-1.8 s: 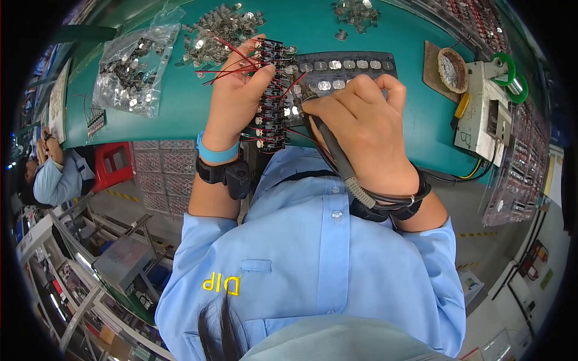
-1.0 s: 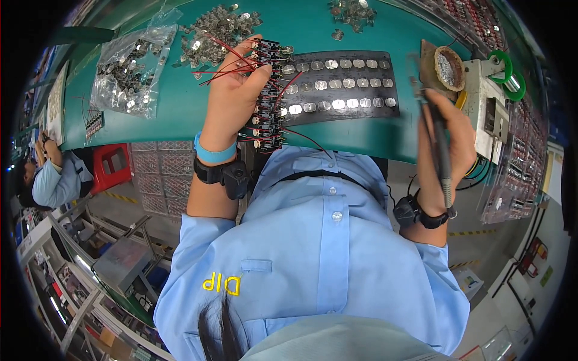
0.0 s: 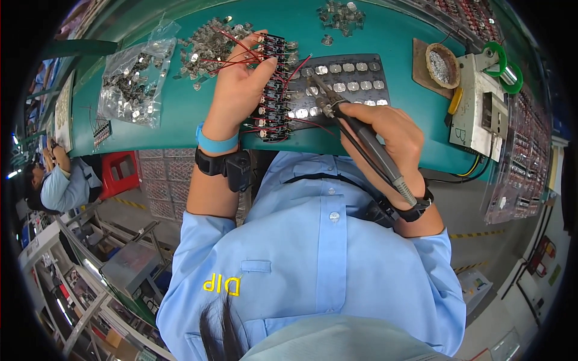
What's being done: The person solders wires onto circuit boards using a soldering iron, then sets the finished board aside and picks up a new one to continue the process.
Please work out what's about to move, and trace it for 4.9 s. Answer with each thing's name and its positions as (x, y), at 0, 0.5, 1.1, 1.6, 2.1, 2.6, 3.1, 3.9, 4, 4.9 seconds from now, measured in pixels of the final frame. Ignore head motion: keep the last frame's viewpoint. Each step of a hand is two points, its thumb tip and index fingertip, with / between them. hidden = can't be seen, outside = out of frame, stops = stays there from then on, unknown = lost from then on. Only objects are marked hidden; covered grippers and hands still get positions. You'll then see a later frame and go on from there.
soldering iron: (363, 135) (348, 133) (344, 133) (346, 133) (354, 134) (348, 135) (342, 133) (359, 134) (373, 130) (429, 136)
right hand: (348, 125)/(344, 109) (334, 123)/(329, 106) (329, 121)/(323, 106) (326, 120)/(323, 105) (336, 120)/(331, 104) (332, 121)/(328, 109) (325, 117)/(319, 106) (336, 119)/(331, 104) (355, 115)/(353, 95) (412, 119)/(426, 100)

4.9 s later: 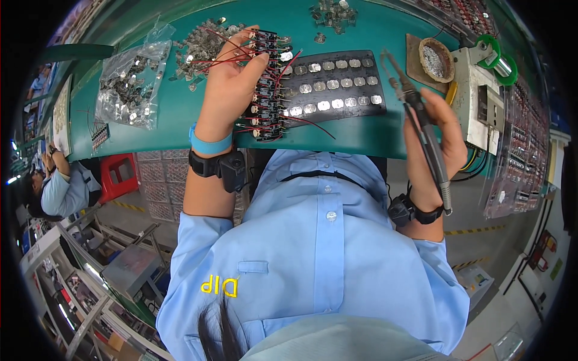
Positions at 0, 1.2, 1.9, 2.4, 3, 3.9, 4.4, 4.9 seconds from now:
circuit board strip with red wires: (267, 85) (285, 77) (286, 77) (286, 78) (286, 78) (285, 77) (281, 69) (294, 68)
soldering iron: (424, 130) (355, 127) (343, 133) (343, 133) (344, 134) (451, 129) (422, 133) (373, 132)
left hand: (267, 52)/(258, 27) (282, 49)/(273, 26) (282, 50)/(272, 28) (282, 50)/(273, 29) (282, 50)/(273, 27) (283, 49)/(270, 26) (278, 32)/(266, 13) (292, 35)/(284, 21)
right hand: (406, 114)/(420, 94) (336, 116)/(332, 102) (330, 115)/(324, 106) (331, 113)/(324, 104) (333, 114)/(324, 104) (441, 112)/(449, 96) (407, 120)/(416, 101) (359, 122)/(357, 104)

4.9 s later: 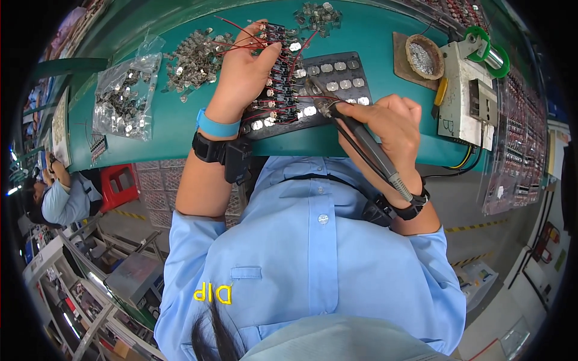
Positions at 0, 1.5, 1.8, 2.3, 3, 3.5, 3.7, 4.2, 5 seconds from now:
circuit board strip with red wires: (282, 73) (286, 73) (286, 73) (286, 73) (283, 72) (279, 73) (277, 70) (289, 59) (292, 60)
soldering iron: (360, 134) (337, 136) (340, 135) (340, 134) (441, 127) (424, 130) (414, 133) (382, 137) (361, 128)
right hand: (346, 124)/(343, 107) (325, 117)/(318, 106) (328, 118)/(320, 105) (329, 118)/(320, 105) (429, 106)/(437, 87) (409, 119)/(419, 95) (400, 120)/(408, 98) (368, 127)/(368, 108) (348, 117)/(342, 100)

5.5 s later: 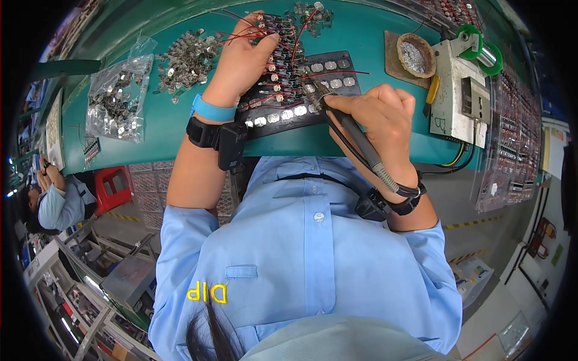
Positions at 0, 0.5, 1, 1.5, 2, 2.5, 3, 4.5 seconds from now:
circuit board strip with red wires: (284, 60) (284, 61) (284, 60) (284, 60) (282, 61) (277, 57) (288, 50) (295, 52)
soldering iron: (350, 127) (343, 134) (347, 131) (347, 130) (398, 123) (428, 124) (400, 131) (364, 128)
left hand: (278, 36)/(263, 18) (278, 37)/(261, 15) (277, 39)/(261, 18) (276, 39)/(262, 18) (275, 37)/(261, 18) (272, 33)/(262, 18) (286, 25)/(278, 11) (289, 27)/(284, 12)
right hand: (335, 117)/(330, 101) (331, 117)/(324, 106) (334, 115)/(326, 102) (334, 114)/(326, 100) (384, 107)/(382, 91) (414, 106)/(423, 88) (387, 116)/(389, 98) (346, 114)/(344, 97)

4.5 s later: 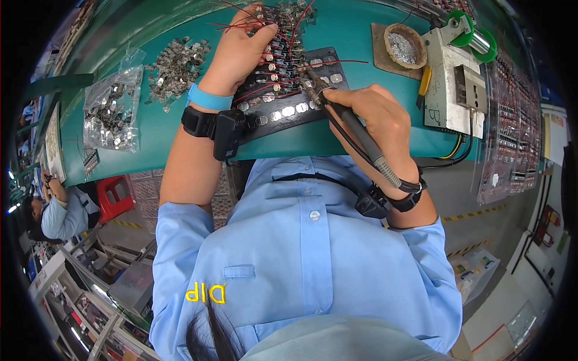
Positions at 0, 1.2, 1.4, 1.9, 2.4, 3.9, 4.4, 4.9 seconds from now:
circuit board strip with red wires: (282, 51) (281, 51) (282, 51) (282, 51) (275, 45) (288, 36) stops
soldering iron: (354, 125) (344, 129) (350, 126) (416, 121) (413, 122) (362, 121) (356, 124) (352, 126)
left hand: (274, 27)/(268, 12) (273, 27)/(266, 10) (274, 28)/(266, 11) (273, 28)/(264, 11) (266, 19)/(253, 2) (276, 15)/(268, 5) stops
right hand: (335, 111)/(331, 94) (332, 111)/(323, 98) (336, 112)/(327, 97) (393, 103)/(400, 83) (400, 106)/(407, 84) (347, 111)/(341, 93) (343, 110)/(339, 97) (342, 111)/(336, 99)

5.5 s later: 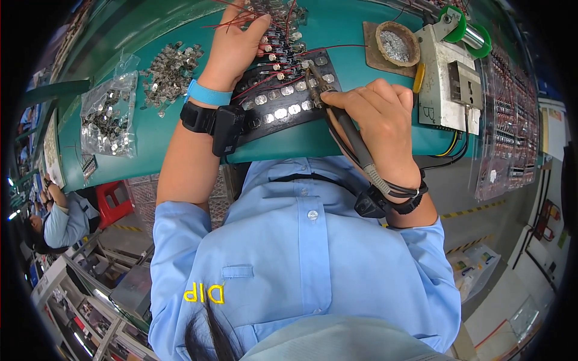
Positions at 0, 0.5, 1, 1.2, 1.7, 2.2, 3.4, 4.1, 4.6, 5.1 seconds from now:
circuit board strip with red wires: (279, 39) (278, 39) (272, 34) (275, 29) (271, 27) (267, 24) (281, 29) stops
soldering iron: (347, 126) (400, 120) (409, 122) (400, 122) (386, 118) (339, 93) (398, 114) (368, 122) (364, 121) (351, 125)
left hand: (267, 18)/(252, 0) (266, 18)/(253, 1) (258, 17)/outside (262, 9)/outside (256, 8)/outside (248, 7)/outside (267, 13)/outside (264, 13)/outside stops
right hand: (338, 110)/(330, 96) (382, 103)/(383, 84) (395, 103)/(402, 83) (387, 108)/(392, 90) (372, 110)/(374, 87) (331, 87)/(317, 68) (370, 111)/(385, 72) (354, 112)/(350, 95) (348, 108)/(347, 93) (343, 111)/(338, 96)

